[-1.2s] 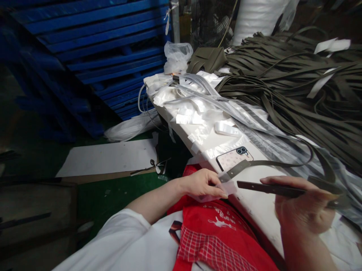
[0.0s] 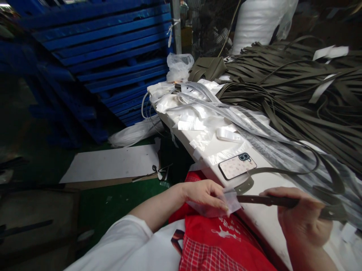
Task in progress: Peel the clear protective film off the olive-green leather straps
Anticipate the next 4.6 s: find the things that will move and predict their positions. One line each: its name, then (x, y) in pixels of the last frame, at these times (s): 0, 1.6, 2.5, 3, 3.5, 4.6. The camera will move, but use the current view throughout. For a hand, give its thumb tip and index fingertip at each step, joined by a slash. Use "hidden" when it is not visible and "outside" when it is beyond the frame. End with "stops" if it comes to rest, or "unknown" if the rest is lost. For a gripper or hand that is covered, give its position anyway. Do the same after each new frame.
olive-green leather straps: (314, 197) (321, 198) (284, 173) (296, 175) (285, 187) (261, 175)
clear plastic film sleeve: (218, 205) (221, 201) (218, 194) (218, 202) (221, 197) (236, 184)
left hand: (225, 212)/(227, 217) (234, 209)/(235, 207) (227, 193)/(229, 180) (233, 189)/(230, 202) (237, 186)/(231, 200) (243, 178)/(234, 194)
right hand: (309, 199)/(272, 194) (331, 209)/(277, 196) (241, 182)/(245, 193) (261, 175)/(248, 182) (277, 174)/(263, 175) (253, 171)/(235, 170)

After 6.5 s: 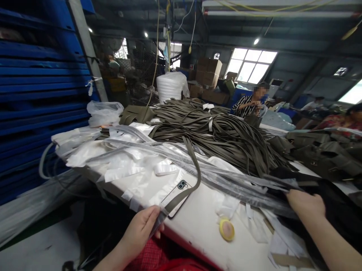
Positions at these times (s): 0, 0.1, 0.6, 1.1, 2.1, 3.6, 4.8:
olive-green leather straps: (184, 194) (187, 196) (189, 212) (186, 208) (186, 197) (201, 166) (197, 168)
clear plastic film sleeve: (157, 223) (159, 223) (170, 236) (172, 226) (170, 215) (179, 187) (187, 178)
left hand: (162, 209)/(161, 226) (164, 207)/(163, 226) (179, 223)/(179, 243) (176, 210)/(179, 228) (196, 185)/(200, 202) (291, 107)/(258, 135) (290, 93)/(266, 120)
right hand: (283, 188)/(292, 199) (292, 189)/(306, 202) (193, 212)/(176, 213) (186, 189)/(176, 187) (197, 176)/(182, 178) outside/(321, 43) (348, 32)/(330, 34)

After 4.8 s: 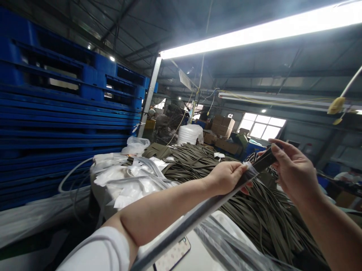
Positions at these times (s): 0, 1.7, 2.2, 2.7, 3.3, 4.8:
olive-green leather straps: (201, 213) (211, 221) (184, 200) stops
clear plastic film sleeve: (189, 222) (211, 221) (184, 200) stops
clear plastic film sleeve: hidden hidden hidden (153, 254) (153, 254) (143, 249)
left hand: (251, 165)/(248, 178) (169, 167)/(173, 156) (176, 244)/(179, 237) (148, 238)/(151, 234) (119, 251)/(123, 248) (135, 234)/(128, 247)

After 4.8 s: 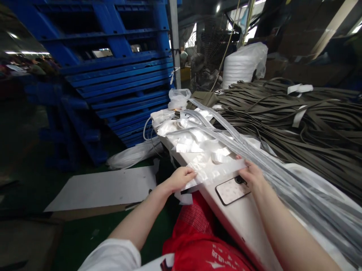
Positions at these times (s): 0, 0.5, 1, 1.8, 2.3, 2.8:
clear plastic film sleeve: (204, 176) (181, 193) (203, 194) (212, 195) (221, 201) (214, 206)
left hand: (198, 174)/(194, 181) (164, 205)/(155, 210) (207, 183)/(206, 193) (212, 197)/(209, 205) (223, 204)/(218, 206) (202, 180)/(207, 170)
right hand: (243, 151)/(238, 152) (235, 154)/(233, 155) (200, 195)/(194, 199) (208, 200)/(201, 204) (226, 201)/(224, 203) (225, 211)/(227, 216)

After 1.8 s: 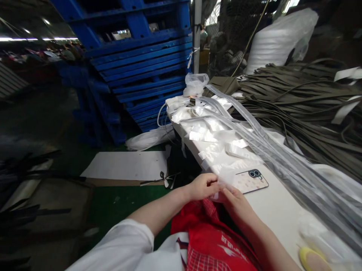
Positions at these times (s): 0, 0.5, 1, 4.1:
clear plastic film sleeve: (221, 184) (228, 192) (221, 195) hidden
left hand: (224, 184)/(219, 192) (235, 193)/(228, 195) (214, 168)/(220, 159) unknown
right hand: (219, 187)/(210, 190) (238, 191)/(235, 192) (236, 200)/(237, 205) (345, 177)/(349, 178)

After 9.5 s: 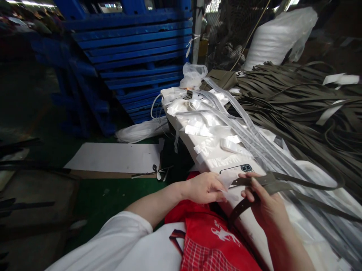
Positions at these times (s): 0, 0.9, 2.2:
clear plastic film sleeve: (221, 190) (223, 193) (220, 198)
olive-green leather straps: (300, 188) (303, 192) (320, 199)
left hand: (232, 201)/(230, 205) (221, 201)/(219, 207) (226, 208)/(221, 212)
right hand: (250, 179)/(248, 176) (260, 182)/(249, 177) outside/(328, 180)

